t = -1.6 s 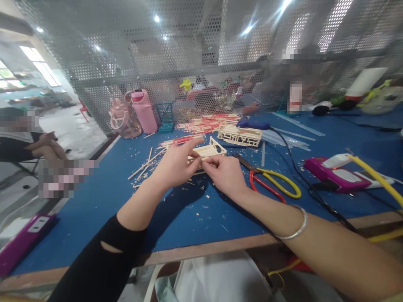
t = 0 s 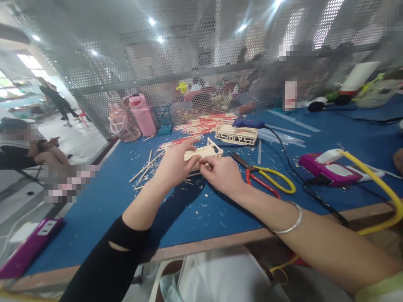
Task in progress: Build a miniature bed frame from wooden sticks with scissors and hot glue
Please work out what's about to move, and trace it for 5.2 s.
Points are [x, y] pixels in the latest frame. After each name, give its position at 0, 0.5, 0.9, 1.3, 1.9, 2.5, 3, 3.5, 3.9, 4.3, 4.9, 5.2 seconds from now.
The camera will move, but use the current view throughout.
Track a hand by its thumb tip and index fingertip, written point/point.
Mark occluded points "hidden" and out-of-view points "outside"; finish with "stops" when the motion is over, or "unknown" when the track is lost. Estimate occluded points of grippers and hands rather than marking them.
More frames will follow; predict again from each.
scissors with red and yellow handles: [258, 174] [258, 174] [257, 174] [299, 202] [260, 256] [263, 264] [265, 270] [279, 188] [267, 172] stops
short wooden stick piece: [217, 183] [221, 199] [222, 210] [211, 196] [228, 197] [259, 230] [245, 221] hidden hidden hidden hidden hidden
left hand: [197, 155]/[198, 140] [224, 204]/[229, 212] [214, 204]/[217, 222] [208, 196]/[214, 208] [223, 197]/[225, 223] [252, 228]/[244, 260] [242, 224]/[237, 250] [220, 219]/[226, 232] [205, 160]/[201, 177] [205, 159]/[195, 173] [189, 165]/[193, 159] [194, 168]/[197, 155]
right hand: [202, 165]/[199, 167] [226, 206]/[227, 210] [256, 181]/[260, 170] [300, 215]/[284, 206] [243, 265]/[226, 236] unknown

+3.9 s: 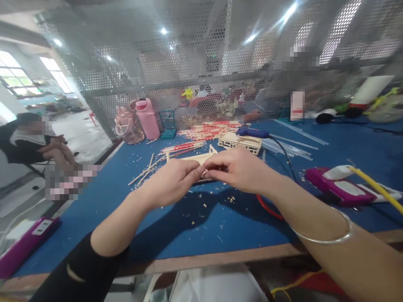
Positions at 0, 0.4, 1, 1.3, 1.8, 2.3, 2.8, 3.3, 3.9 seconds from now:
scissors with red and yellow handles: [268, 204] [268, 204] [268, 204] [268, 204] [268, 204] [268, 204] [268, 204] [259, 182] [289, 203]
left hand: [205, 169]/[200, 186] [205, 168]/[194, 181] [190, 171]/[194, 165] [194, 175]/[198, 162] [198, 169]/[203, 155] [200, 167]/[206, 152] [205, 174]/[203, 168] [206, 210]/[210, 215] [196, 210]/[200, 211]
right hand: [205, 177]/[199, 180] [206, 170]/[202, 174] [199, 182]/[200, 187] [200, 175]/[198, 180] [204, 173]/[198, 174] [204, 171]/[201, 173] [199, 173]/[205, 181] [248, 189]/[247, 186] [278, 209]/[271, 189]

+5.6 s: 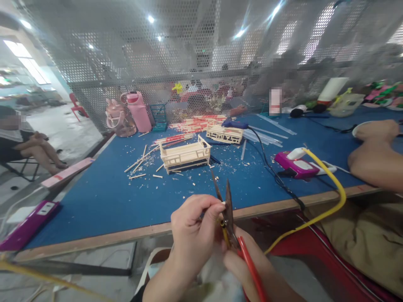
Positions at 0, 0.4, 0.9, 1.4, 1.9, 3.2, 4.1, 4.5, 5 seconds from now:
wooden stick bed frame: [185, 154] [185, 154] [185, 154] [185, 154] [185, 152] [192, 153] stops
scissors with red and yellow handles: [234, 237] [232, 235] [267, 186] [236, 166] stops
short wooden stick piece: [223, 204] [222, 203] hidden hidden hidden hidden hidden [201, 149] [198, 151]
left hand: [217, 201]/[222, 209] [218, 200]/[222, 208] [193, 189]/[195, 195] [188, 162]/[190, 164] [198, 150]/[195, 157] [191, 156]/[196, 144] [189, 154]/[198, 139] [191, 155]/[198, 137] [194, 155]/[197, 134]
right hand: [219, 253]/[213, 241] [219, 244]/[226, 244] [244, 179]/[266, 198] [207, 157]/[208, 160] [195, 155]/[193, 148] [192, 155]/[189, 163] [190, 178]/[188, 184] [206, 151]/[197, 139] [199, 153]/[191, 143]

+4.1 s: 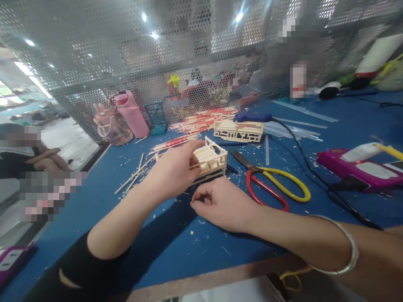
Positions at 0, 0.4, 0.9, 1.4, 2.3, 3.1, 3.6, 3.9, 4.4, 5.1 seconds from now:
left hand: [194, 167]/[204, 143] [197, 167]/[204, 140] [201, 168]/[203, 136] [198, 167]/[204, 135] [199, 166]/[205, 133] [202, 166]/[203, 131] [204, 167]/[198, 131] [200, 166]/[200, 131] [200, 166]/[199, 131] [195, 171]/[198, 176]
right hand: [198, 202]/[197, 211] [218, 160]/[203, 145] [208, 164]/[196, 152] [208, 164]/[197, 155] [209, 165]/[200, 160] [209, 166]/[203, 165] [207, 165]/[202, 164] [218, 166]/[205, 158] [234, 152]/[225, 143] [272, 95]/[272, 94]

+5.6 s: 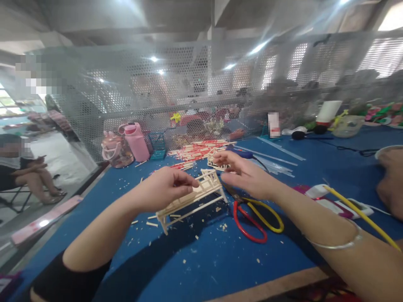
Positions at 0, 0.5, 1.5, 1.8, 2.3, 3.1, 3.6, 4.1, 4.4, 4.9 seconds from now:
wooden stick bed frame: [192, 200] [195, 229] [191, 197] [186, 200] [189, 200] [206, 157] [201, 171] [196, 176] [196, 177] [176, 185]
left hand: [195, 189]/[201, 191] [201, 191]/[194, 204] [175, 173]/[176, 178] [158, 172]/[153, 178] [174, 220]/[173, 233] [248, 255]/[246, 251] [173, 201]/[176, 207] [184, 195]/[185, 206] [181, 188]/[183, 199] [149, 193]/[149, 205]
right hand: [221, 181]/[212, 158] [225, 246]/[207, 203] [190, 242]/[189, 225] [183, 287]/[174, 259] [211, 187]/[199, 179] [225, 156]/[230, 157] [220, 165]/[225, 168] [219, 178]/[220, 171] [224, 180]/[215, 173] [202, 190]/[199, 181]

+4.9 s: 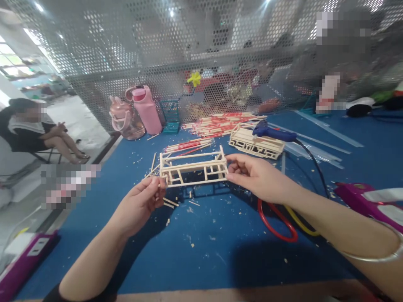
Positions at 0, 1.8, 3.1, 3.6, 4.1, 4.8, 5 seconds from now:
wooden stick bed frame: [193, 169] [200, 172] stops
blue hot glue gun: [274, 133] hidden [248, 171] [253, 157] [255, 148] [236, 156] [236, 156]
left hand: [163, 179]/[163, 190] [172, 189]/[177, 202] [173, 190]/[178, 203] [174, 191]/[180, 199] [176, 192]/[183, 201] [175, 189]/[179, 209] [174, 189]/[179, 207]

